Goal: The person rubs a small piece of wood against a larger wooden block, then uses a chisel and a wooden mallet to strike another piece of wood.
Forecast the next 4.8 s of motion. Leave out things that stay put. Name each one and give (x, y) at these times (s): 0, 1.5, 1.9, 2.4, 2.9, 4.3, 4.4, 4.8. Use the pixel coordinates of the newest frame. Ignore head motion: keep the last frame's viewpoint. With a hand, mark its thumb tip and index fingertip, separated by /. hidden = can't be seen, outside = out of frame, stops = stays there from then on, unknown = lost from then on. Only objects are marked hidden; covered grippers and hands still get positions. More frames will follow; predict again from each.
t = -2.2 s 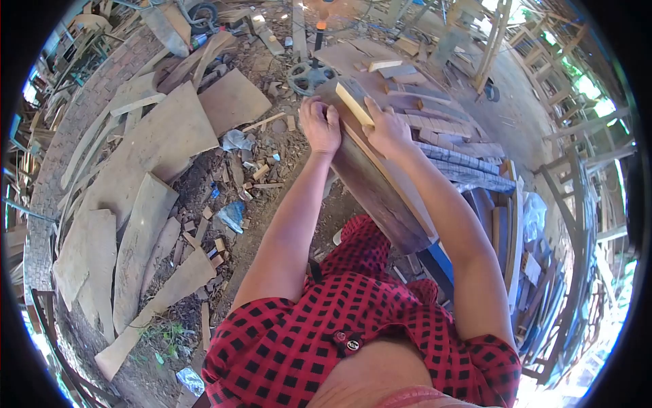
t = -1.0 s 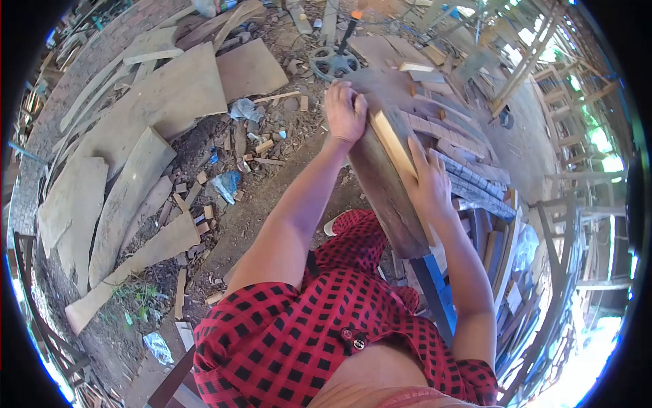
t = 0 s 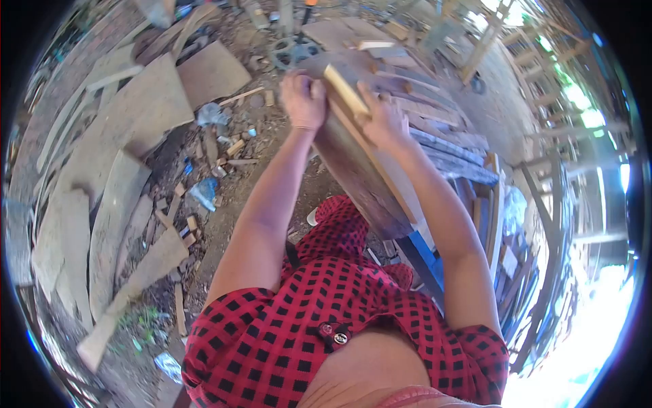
light wooden strip: (347, 92) (451, 176) (463, 130) (489, 151) (496, 180) stops
left hand: (317, 83)/(310, 83) (414, 167)/(412, 133) (458, 134)/(440, 108) (465, 153)/(465, 135) (454, 186)/(458, 188) (501, 200)/(502, 193) (500, 198)/(501, 192) (498, 187)/(502, 182)
right hand: (360, 116)/(364, 85) (448, 263)/(467, 257) (449, 261)/(468, 258) (449, 261)/(468, 259) (446, 262)/(465, 260) (443, 251)/(463, 251) stops

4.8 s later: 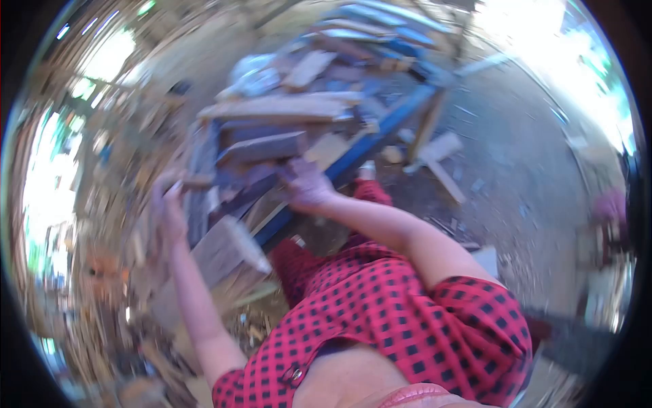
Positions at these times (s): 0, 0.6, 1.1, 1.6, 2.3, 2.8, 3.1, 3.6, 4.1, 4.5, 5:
wood-handled chisel: (196, 182) (209, 168) (206, 170) (199, 170) (198, 172) (198, 172) (194, 175) (194, 170) (190, 170) (204, 159) (213, 158)
wooden mallet block: (263, 149) (263, 149) (263, 149) (263, 149) (263, 149) (263, 149) (263, 149) (258, 150) (264, 145) (260, 97) (220, 146)
left hand: (175, 185)/(174, 172) (187, 139)/(190, 149) (186, 144)/(188, 154) (195, 151)/(191, 157) (194, 151)/(191, 159) (194, 152)/(193, 159) (191, 154)/(191, 162) (199, 149)/(194, 157) (199, 151)/(194, 159) (217, 149)/(211, 155) (231, 149)/(223, 147)
right hand: (283, 191)/(280, 168) (284, 197)/(284, 165) (285, 195)/(284, 164) (283, 194)/(284, 165) (283, 195)/(281, 166) (284, 194)/(281, 168) (283, 195)/(281, 169) (286, 163)/(266, 134) (283, 155)/(287, 140) (269, 119)/(264, 112) (256, 162)/(250, 114)

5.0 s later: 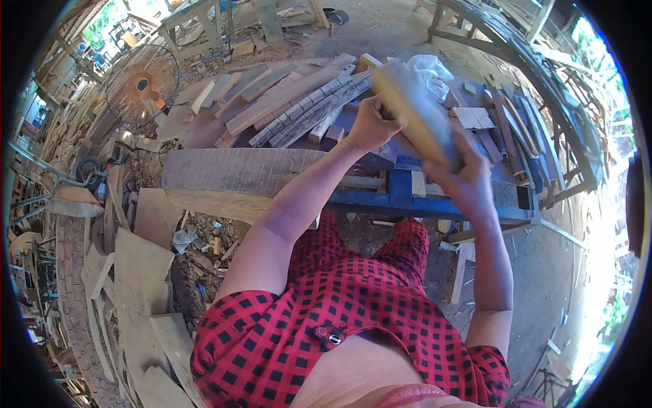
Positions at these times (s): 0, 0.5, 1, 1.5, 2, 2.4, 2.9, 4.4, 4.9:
wood-handled chisel: (385, 110) (389, 108) (373, 104) (341, 107) (367, 109) (397, 112) (398, 116) (341, 106) (361, 106)
wooden mallet block: (416, 115) (418, 111) (440, 110) (401, 175) (402, 175) (524, 136) (493, 124) (402, 170) (406, 166)
left hand: (406, 121)/(402, 113) (404, 121)/(399, 113) (393, 109)/(387, 106) (345, 81)/(338, 86) (388, 102)/(381, 101) (412, 124)/(403, 123) (412, 130)/(405, 126) (344, 80)/(336, 79) (379, 95)/(374, 94)
right hand: (441, 162)/(462, 126) (434, 155)/(459, 120) (436, 165)/(459, 131) (404, 208)/(424, 183) (404, 208)/(424, 185) (474, 175)/(500, 154) (453, 175)/(485, 143) (401, 203)/(419, 190) (407, 199)/(421, 183)

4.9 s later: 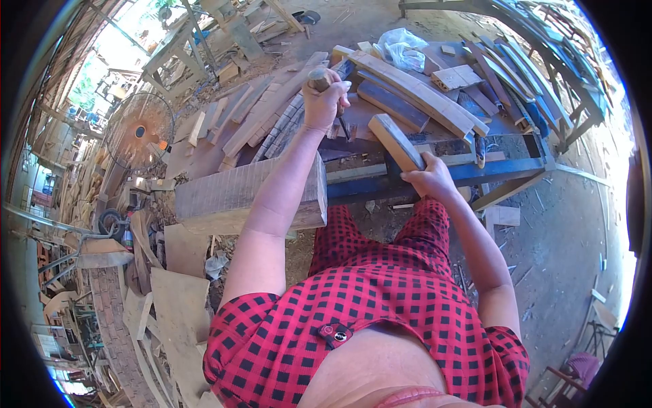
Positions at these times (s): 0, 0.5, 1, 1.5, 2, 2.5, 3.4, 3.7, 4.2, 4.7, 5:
wood-handled chisel: (330, 98) (345, 98) (346, 97) (309, 103) (336, 131) (333, 133) (357, 165) (353, 170) (362, 166) (417, 119) (435, 114)
wooden mallet block: (397, 144) (372, 91) (390, 67) (432, 133) (450, 163) (452, 162) (451, 162) (453, 162) (452, 162) (453, 160) (478, 164)
dark notched wood piece: (346, 139) (346, 139) (346, 139) (346, 139) (363, 150) (364, 149) (381, 186) (378, 188) (386, 180) (424, 180) (424, 180)
left hand: (344, 82)/(339, 83) (368, 95)/(362, 100) (368, 99)/(362, 103) (310, 76)/(305, 80) (364, 156)/(371, 127) (362, 155)/(361, 123) (385, 193)/(383, 162) (383, 195)/(381, 164) (394, 185)/(390, 156) (436, 139)/(424, 117) (463, 121)/(448, 112)
right hand: (405, 175)/(418, 156) (399, 135)/(414, 97) (406, 131)/(418, 97) (428, 170)/(433, 153) (444, 193)/(448, 181) (445, 191)/(450, 178) (444, 192)/(449, 178) (445, 192)/(450, 178) (445, 193)/(451, 177) (449, 193)/(454, 178) (468, 192)/(472, 178)

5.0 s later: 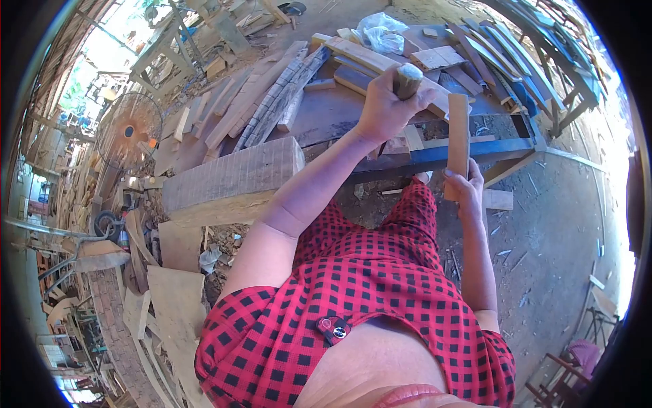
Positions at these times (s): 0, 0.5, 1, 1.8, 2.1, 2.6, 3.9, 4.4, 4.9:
wood-handled chisel: (402, 90) (417, 110) (425, 123) (414, 114) (409, 112) (324, 113) (320, 136) (325, 131) (327, 128)
wooden mallet block: (458, 143) (501, 127) (546, 114) (539, 85) (512, 75) (417, 159) (302, 115) (258, 101) (240, 78)
left hand: (433, 95)/(417, 88) (435, 118)/(423, 106) (434, 130)/(428, 119) (425, 120)/(419, 111) (422, 120)/(415, 111) (333, 92)/(325, 97) (337, 122)/(325, 122) (339, 121)/(330, 117) (343, 120)/(336, 119)
right hand: (448, 171)/(453, 157) (478, 171)/(488, 149) (496, 162)/(511, 124) (482, 143)/(492, 109) (477, 148)/(486, 109) (429, 194)/(440, 171) (343, 135)/(335, 90) (313, 128)/(301, 82) (322, 132)/(302, 80)

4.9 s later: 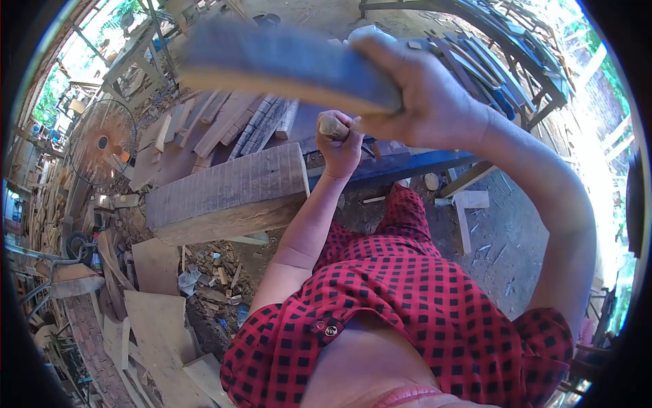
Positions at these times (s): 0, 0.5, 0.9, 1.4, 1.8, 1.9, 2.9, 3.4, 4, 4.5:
wood-handled chisel: (341, 133) (351, 115) (400, 108) (410, 110) (417, 113) (424, 117) (429, 120) (428, 123) (408, 115) (340, 125)
wooden mallet block: (290, 66) (417, 155) (414, 163) (459, 131) (470, 114) (527, 107) (469, 117) (537, 120) (461, 126) (415, 160)
left hand: (357, 125)/(350, 124) (372, 107)/(362, 111) (420, 117)/(412, 110) (425, 120)/(418, 115) (431, 129)/(428, 116) (434, 129)/(432, 116) (437, 134)/(435, 124) (437, 134)/(435, 125) (421, 126)/(416, 119) (345, 105)/(336, 110)
right hand: (377, 130)/(360, 78) (423, 188)/(432, 174) (421, 198)/(431, 187) (460, 167)/(461, 155) (480, 159)/(485, 131) (499, 151)/(505, 126) (481, 166)/(487, 135) (507, 150)/(506, 125) (462, 171)/(463, 150) (424, 192)/(434, 179)

